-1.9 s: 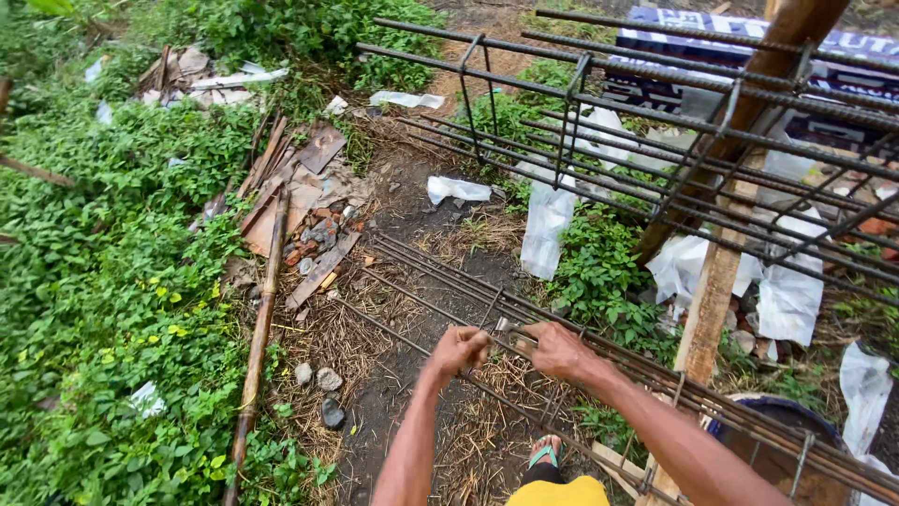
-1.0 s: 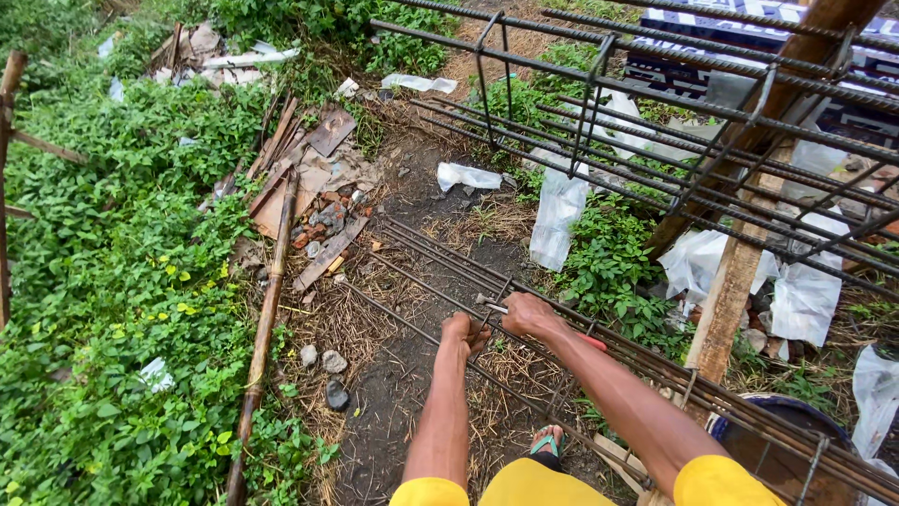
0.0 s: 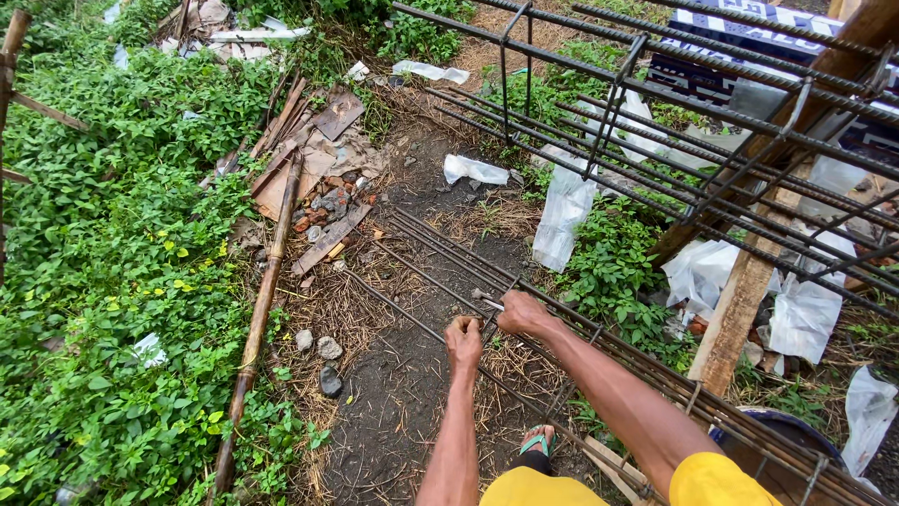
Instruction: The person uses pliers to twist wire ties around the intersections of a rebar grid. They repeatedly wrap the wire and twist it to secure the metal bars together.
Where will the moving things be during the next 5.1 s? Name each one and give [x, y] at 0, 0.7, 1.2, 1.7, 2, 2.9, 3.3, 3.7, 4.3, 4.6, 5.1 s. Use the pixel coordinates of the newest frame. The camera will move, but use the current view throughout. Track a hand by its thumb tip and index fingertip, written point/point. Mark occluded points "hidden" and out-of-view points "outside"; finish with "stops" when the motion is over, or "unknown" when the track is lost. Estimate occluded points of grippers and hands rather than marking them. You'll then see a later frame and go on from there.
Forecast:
red-handled pliers: [517, 312] [515, 307] [515, 308] [512, 317] [501, 321] [540, 314] [526, 336] [593, 249] [550, 279] [529, 270] [504, 272]
left hand: [474, 325]/[480, 324] [485, 344]/[488, 324] [488, 326]/[490, 322] [487, 322]/[484, 322] [487, 332]/[494, 332] [493, 323]/[491, 320] [490, 321]/[493, 320] stops
right hand: [512, 320]/[505, 317] [493, 311]/[500, 316] [493, 316]/[500, 317] [505, 325]/[499, 312] [493, 331]/[485, 324] [508, 316]/[511, 320] [491, 311]/[495, 323] [548, 250]/[583, 218] [566, 293]/[552, 291] [550, 294]/[529, 270] [531, 283]/[516, 275]

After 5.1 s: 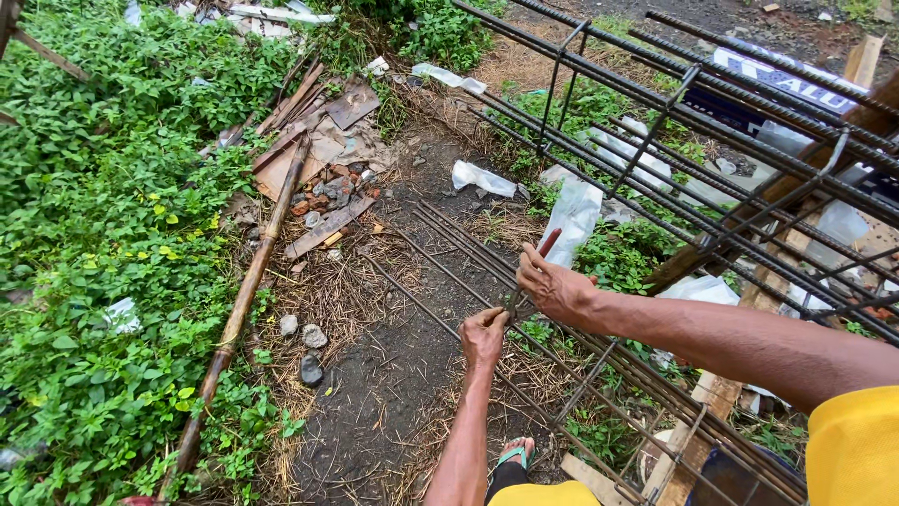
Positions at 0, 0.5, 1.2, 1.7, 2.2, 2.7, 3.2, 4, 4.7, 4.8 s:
red-handled pliers: [535, 274] [540, 279] [578, 329] [565, 316] [568, 306] [573, 306] [578, 304] [626, 347] outside outside
left hand: [506, 316]/[503, 311] [508, 317]/[506, 312] [567, 326]/[562, 315] [559, 319]/[560, 299] [552, 317]/[552, 298] [564, 304]/[556, 283] [581, 307]/[569, 299] [630, 359]/[610, 353] outside outside
right hand: [561, 287]/[546, 279] [554, 297]/[550, 287] [566, 334]/[587, 339] [579, 316]/[591, 309] [581, 320]/[574, 290] [579, 314]/[599, 319] [584, 314]/[602, 301] [650, 368]/[656, 361] outside outside

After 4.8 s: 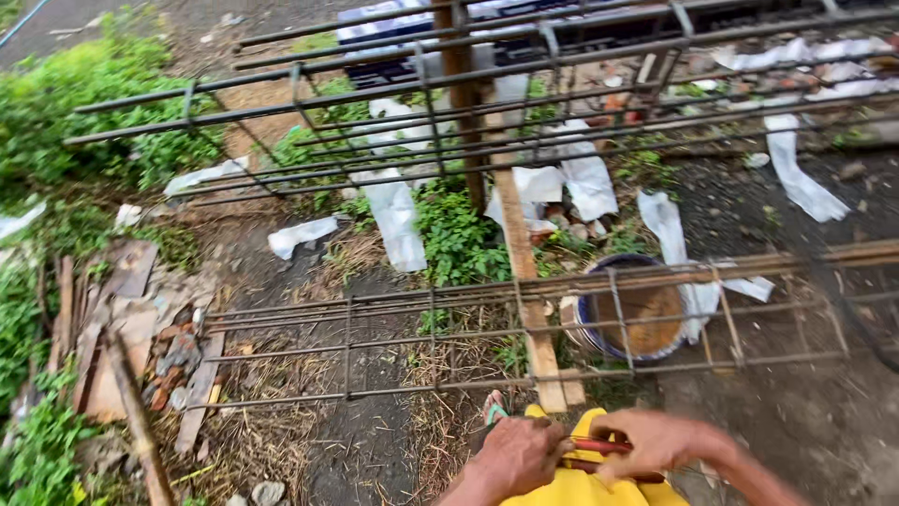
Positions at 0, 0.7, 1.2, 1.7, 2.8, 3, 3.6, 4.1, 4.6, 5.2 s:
red-handled pliers: [590, 454] outside outside outside [806, 426] [836, 411] [764, 376] [728, 369] stops
left hand: [568, 442]/[552, 448] outside outside outside [729, 354]/[731, 364] [725, 320]/[730, 323] [709, 322]/[699, 321] [687, 312]/[678, 317] [712, 297]/[715, 302] [725, 313]/[728, 316]
right hand: [595, 456]/[599, 454] [708, 495]/outside outside outside [774, 409]/[761, 393] [800, 384]/[783, 383] [739, 343]/[731, 356] [707, 344]/[701, 353] [718, 339]/[708, 345] [716, 336]/[709, 341]

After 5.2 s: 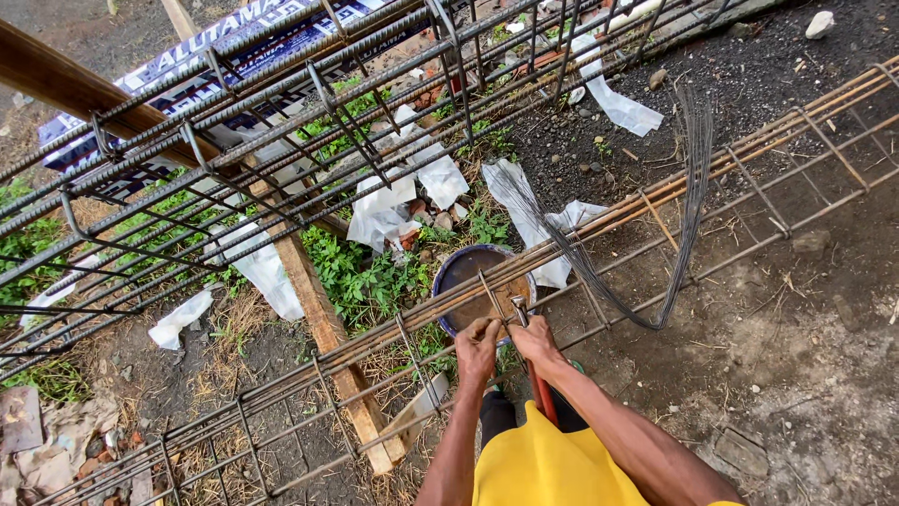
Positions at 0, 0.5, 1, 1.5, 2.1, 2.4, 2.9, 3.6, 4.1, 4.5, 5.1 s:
red-handled pliers: [535, 357] [535, 359] [551, 345] [539, 321] [549, 346] [547, 333] [555, 324] [566, 324] [524, 349] [577, 338] [590, 329]
left hand: [498, 323]/[503, 324] [512, 312]/[493, 314] [508, 309]/[506, 325] [505, 313]/[500, 328] [502, 313]/[497, 324] [502, 337]/[496, 340] [504, 333]/[510, 333] [497, 334]/[506, 326] [505, 338]/[499, 326] [499, 336]/[497, 319] [505, 347]/[509, 338]
right hand: [520, 328]/[518, 333] [515, 330]/[519, 333] [516, 320]/[521, 323] [515, 326]/[516, 326] [507, 344]/[510, 323] [511, 335]/[510, 323] [514, 313]/[521, 321] [524, 327]/[538, 330] [505, 351]/[509, 345] [542, 325]/[547, 318] [572, 338]/[565, 329]

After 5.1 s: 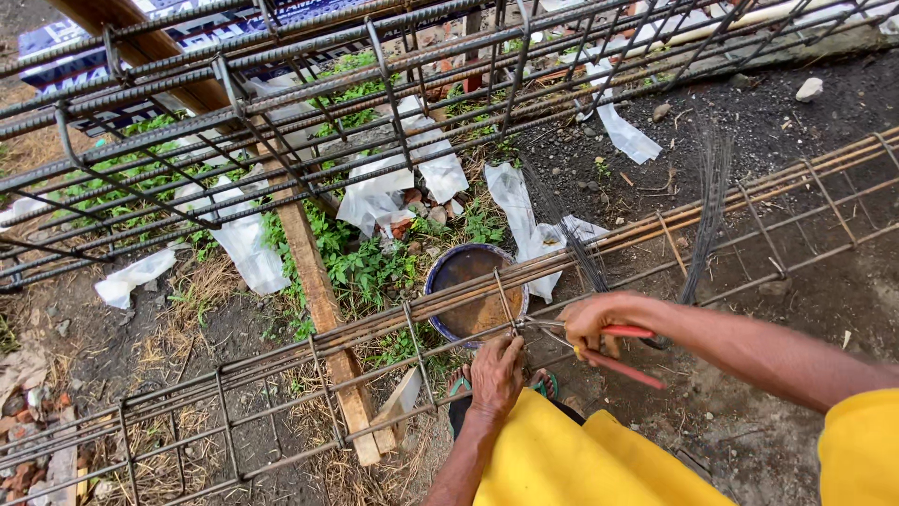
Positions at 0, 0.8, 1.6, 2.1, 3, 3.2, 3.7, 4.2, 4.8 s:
red-handled pliers: [597, 343] [582, 331] [574, 317] [566, 338] [573, 329] [568, 323] [594, 329] [619, 353] [671, 438]
left hand: [517, 350]/[522, 342] [518, 355]/[522, 337] [553, 340]/[553, 317] [560, 339]/[553, 329] [566, 337]/[550, 329] [564, 341]/[558, 337] [571, 334]/[575, 330] [601, 366]/[594, 349] [648, 421]/[643, 425]
right hand: [580, 349]/[569, 339] [561, 341]/[575, 351] [567, 346]/[570, 326] [544, 365]/[558, 339] [589, 350]/[597, 342] [579, 333]/[586, 325] [614, 334]/[619, 328] [646, 357]/[645, 360] [670, 459]/[676, 444]

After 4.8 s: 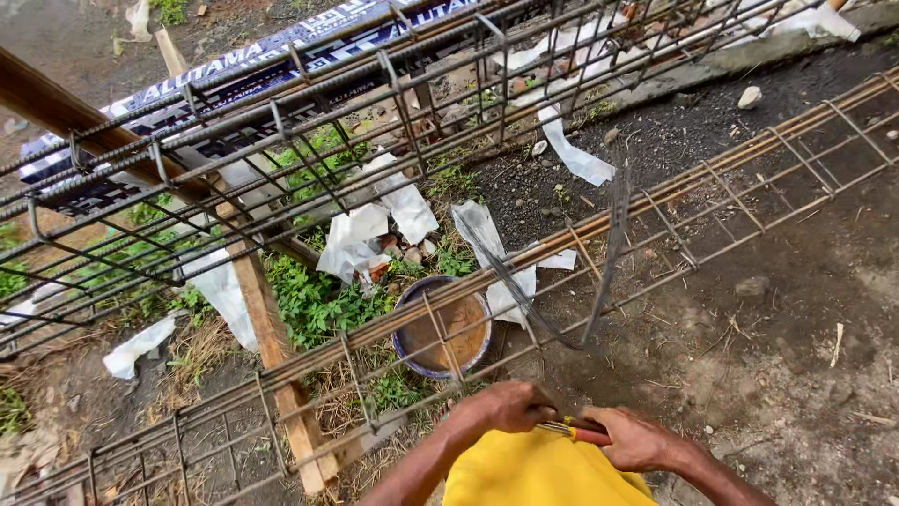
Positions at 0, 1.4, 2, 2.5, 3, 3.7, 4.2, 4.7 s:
red-handled pliers: [579, 430] [648, 425] [602, 410] [668, 388] [726, 367] [668, 358] [647, 366] [607, 350]
bent bundle of tie wire: [579, 346] [579, 346] [579, 346] [579, 346] [561, 339] [424, 379] [387, 419] [388, 426]
left hand: [549, 413]/[551, 419] [623, 451]/[633, 438] [557, 403]/[545, 409] [611, 370]/[602, 377] [604, 350]/[571, 321] [448, 365]/[442, 381] [412, 400]/[407, 414] [420, 411]/[402, 404]
right hand: [582, 453]/[591, 439] [632, 421]/[607, 408] [577, 410]/[569, 407] [651, 392]/[625, 384] [692, 356]/[695, 364] [636, 348]/[633, 353] [616, 351]/[614, 351] [583, 341]/[587, 351]

